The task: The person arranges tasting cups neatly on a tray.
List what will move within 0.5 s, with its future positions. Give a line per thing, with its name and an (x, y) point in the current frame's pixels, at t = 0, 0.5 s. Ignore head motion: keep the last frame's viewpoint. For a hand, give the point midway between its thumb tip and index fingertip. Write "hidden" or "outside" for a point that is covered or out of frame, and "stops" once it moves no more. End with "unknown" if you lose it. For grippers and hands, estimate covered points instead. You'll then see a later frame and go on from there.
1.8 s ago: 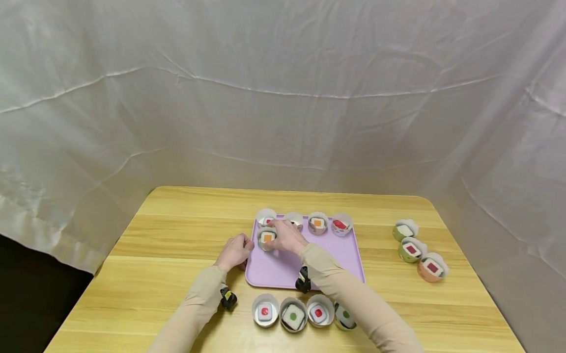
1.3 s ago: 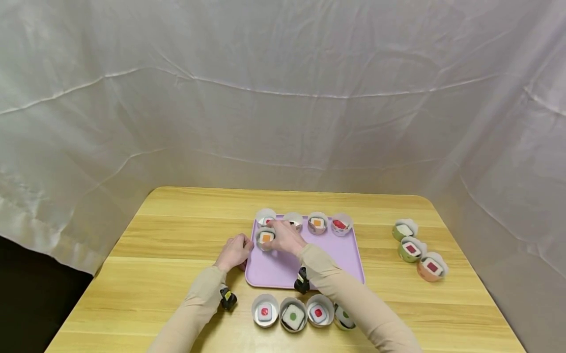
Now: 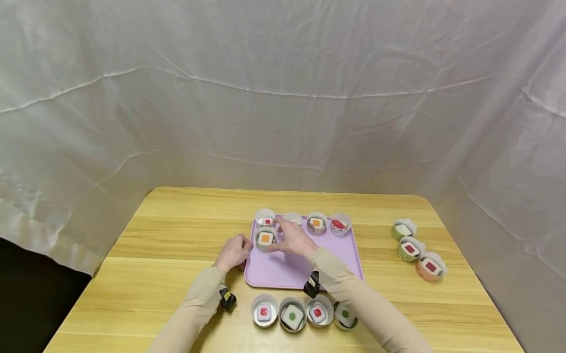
right hand: (270, 236) (283, 230)

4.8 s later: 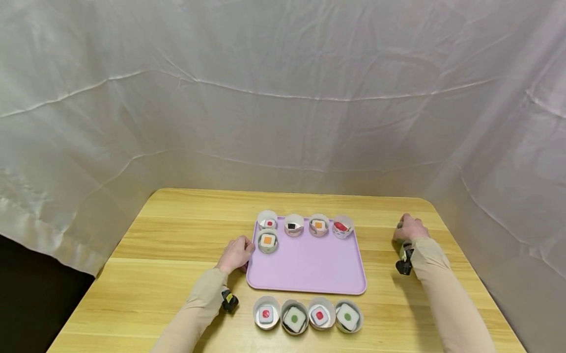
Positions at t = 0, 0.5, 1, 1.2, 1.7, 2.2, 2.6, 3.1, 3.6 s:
green tasting cup with white sushi: (405, 232) (405, 231) (404, 229) (403, 227) (401, 222) (396, 215) (389, 208) (377, 206) (360, 205)
right hand: (400, 232) (401, 232) (401, 227) (401, 225) (400, 220) (396, 213) (389, 207) (376, 204) (359, 205)

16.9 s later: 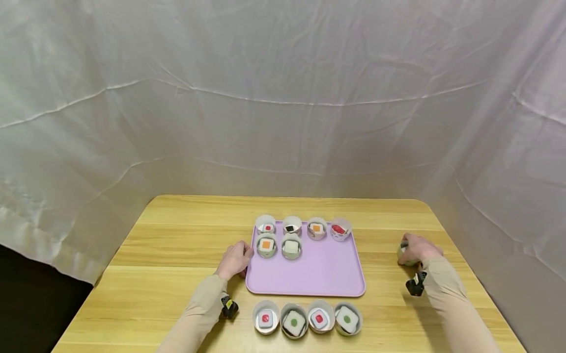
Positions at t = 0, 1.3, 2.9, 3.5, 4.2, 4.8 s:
green tasting cup with dark-red-centered sushi: (409, 252) (408, 239) (392, 222) (379, 222) (360, 225) (344, 234)
right hand: (404, 254) (406, 240) (387, 222) (375, 222) (358, 227) (342, 235)

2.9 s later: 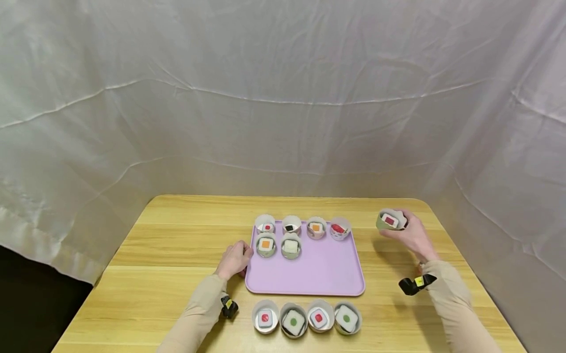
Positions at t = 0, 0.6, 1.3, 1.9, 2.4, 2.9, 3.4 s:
green tasting cup with dark-red-centered sushi: (391, 222) (378, 221) (360, 224) (343, 233) (334, 237) (328, 241) (324, 245)
right hand: (387, 222) (374, 221) (357, 226) (341, 235) (332, 239) (326, 242) (323, 248)

